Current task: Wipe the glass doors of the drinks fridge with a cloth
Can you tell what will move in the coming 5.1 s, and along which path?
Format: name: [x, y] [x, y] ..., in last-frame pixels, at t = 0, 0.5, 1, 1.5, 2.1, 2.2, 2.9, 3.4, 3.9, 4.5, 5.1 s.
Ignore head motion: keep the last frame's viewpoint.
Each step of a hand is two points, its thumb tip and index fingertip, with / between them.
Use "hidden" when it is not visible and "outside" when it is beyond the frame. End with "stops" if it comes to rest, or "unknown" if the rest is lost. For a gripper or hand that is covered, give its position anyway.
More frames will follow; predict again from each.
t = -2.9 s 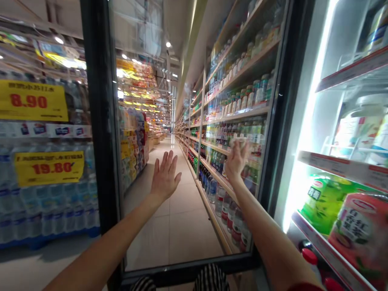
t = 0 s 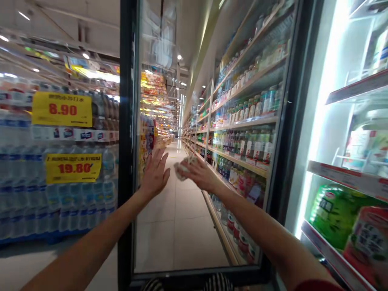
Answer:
crumpled white cloth: [184, 168] [231, 145] [234, 157] [219, 191] [244, 178] [234, 185] [240, 190] [222, 200] [189, 158] [198, 190] [163, 153]
left hand: [168, 167]/[169, 151] [183, 172]/[181, 157] [190, 177]/[189, 162] [200, 191]/[202, 177] [203, 199]/[205, 184] [203, 202]/[207, 187] [202, 215]/[208, 202] [224, 209]/[228, 195] [198, 176]/[202, 166] [191, 190]/[200, 186] [172, 170]/[173, 160]
right hand: [193, 167]/[182, 162] [225, 160]/[221, 149] [230, 170]/[226, 160] [228, 190]/[220, 182] [241, 188]/[243, 177] [233, 198]/[229, 187] [238, 200]/[237, 189] [221, 207]/[226, 196] [233, 211]/[239, 199] [228, 205]/[230, 194] [223, 197]/[225, 184]

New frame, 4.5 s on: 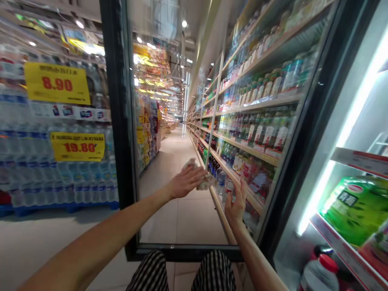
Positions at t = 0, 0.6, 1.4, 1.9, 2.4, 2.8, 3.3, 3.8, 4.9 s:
crumpled white cloth: [199, 175] [162, 133] [170, 139] [191, 156] [199, 160] [214, 150] [241, 147] [257, 189] [203, 182]
left hand: [192, 175]/[202, 171] [172, 152]/[173, 141] [173, 157]/[180, 148] [189, 159]/[192, 151] [196, 166]/[204, 159] [210, 160]/[219, 153] [239, 163]/[248, 154] [255, 189]/[264, 185] [197, 177]/[207, 172]
right hand: [231, 193]/[235, 181] [227, 184]/[230, 171] [223, 188]/[222, 174] [224, 188]/[221, 175] [228, 188]/[228, 174] [239, 186]/[241, 173] [265, 192]/[272, 181] [281, 201]/[289, 189] [241, 188]/[244, 174]

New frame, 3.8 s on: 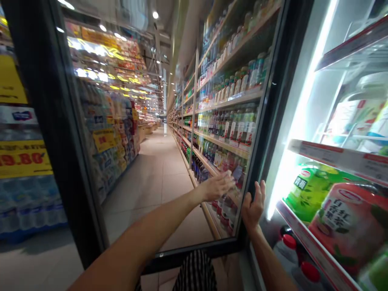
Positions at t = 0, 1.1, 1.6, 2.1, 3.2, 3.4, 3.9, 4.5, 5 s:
crumpled white cloth: [228, 185] [171, 185] [122, 163] [100, 139] [185, 154] [217, 145] [200, 147] [231, 139] [247, 125]
left hand: [226, 185]/[234, 180] [165, 180]/[175, 174] [124, 173]/[130, 163] [114, 162]/[113, 147] [157, 181]/[150, 159] stops
right hand: [249, 193]/[256, 181] [211, 187]/[212, 173] [193, 188]/[190, 174] [189, 189]/[187, 175] [191, 161]/[187, 153] [207, 157]/[209, 145] [204, 160]/[203, 148] [221, 151]/[223, 140] [228, 131]/[235, 120]

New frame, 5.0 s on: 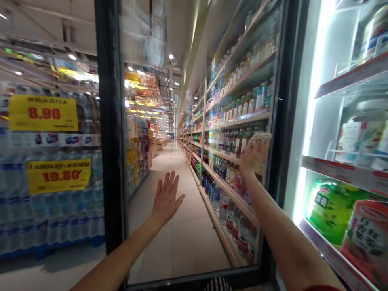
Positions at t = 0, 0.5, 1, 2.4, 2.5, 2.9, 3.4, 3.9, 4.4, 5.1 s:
crumpled white cloth: [259, 145] [212, 124] [164, 133] [172, 168] [200, 136] [220, 148] [228, 160] [252, 176] [230, 184] [245, 190]
left hand: [182, 194]/[178, 177] [160, 162]/[154, 146] [144, 154]/[139, 137] [152, 163]/[148, 146] [158, 168]/[155, 151] [177, 184]/[180, 169] [188, 191]/[190, 176] [191, 197]/[191, 182] [192, 202]/[191, 186] [192, 207]/[190, 190]
right hand: [242, 150]/[248, 140] [209, 141]/[209, 130] [173, 141]/[167, 130] [181, 173]/[173, 168] [193, 159]/[190, 150] [213, 171]/[209, 163] [222, 175]/[222, 165] [238, 184]/[240, 173] [223, 196]/[225, 183] [231, 200]/[235, 187]

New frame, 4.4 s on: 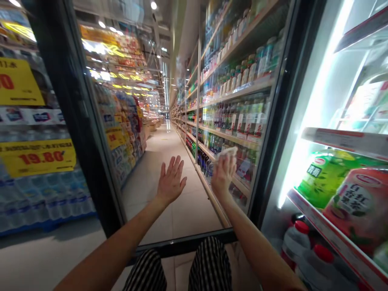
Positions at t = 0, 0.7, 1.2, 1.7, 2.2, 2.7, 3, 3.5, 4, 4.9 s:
crumpled white cloth: [225, 158] [240, 164] [211, 172] [210, 174] [245, 160] [222, 159] [250, 158] [213, 152] [164, 188] [133, 199]
left hand: [185, 177]/[183, 161] [185, 182]/[183, 165] [185, 184]/[183, 167] [184, 187]/[183, 169] [183, 188]/[182, 171] [183, 188]/[182, 171] [181, 190]/[181, 174] [167, 185]/[165, 169] [147, 196]/[147, 179] [111, 202]/[102, 185]
right hand: [217, 170]/[220, 158] [225, 174]/[230, 162] [213, 180]/[211, 170] [211, 180]/[208, 170] [228, 168]/[233, 156] [215, 170]/[215, 158] [236, 165]/[242, 153] [207, 166]/[205, 156] [169, 189]/[159, 185] [138, 204]/[125, 201]

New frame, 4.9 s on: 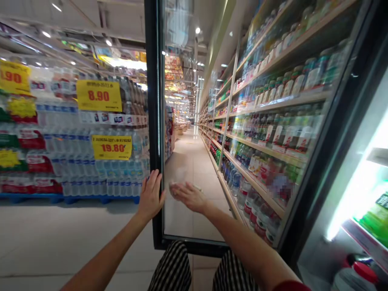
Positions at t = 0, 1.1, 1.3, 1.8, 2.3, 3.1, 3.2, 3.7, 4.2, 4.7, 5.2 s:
crumpled white cloth: [178, 190] [227, 187] [257, 164] [243, 173] [240, 181] [300, 164] [261, 159] [283, 136] [270, 120] [223, 136] [233, 125]
left hand: [165, 188]/[163, 174] [218, 191]/[222, 178] [221, 189]/[224, 176] [223, 189]/[224, 176] [224, 188]/[224, 175] [223, 180]/[223, 164] [223, 171]/[224, 155] [217, 152]/[217, 136] [207, 147]/[205, 130] [204, 145]/[202, 127] [236, 131]/[235, 117]
right hand: [181, 195]/[173, 190] [232, 190]/[224, 184] [247, 179]/[244, 169] [242, 184]/[236, 175] [243, 188]/[238, 180] [280, 171]/[285, 159] [266, 168]/[263, 158] [271, 145]/[271, 134] [258, 134]/[258, 122] [231, 139]/[225, 130] [245, 140]/[252, 123]

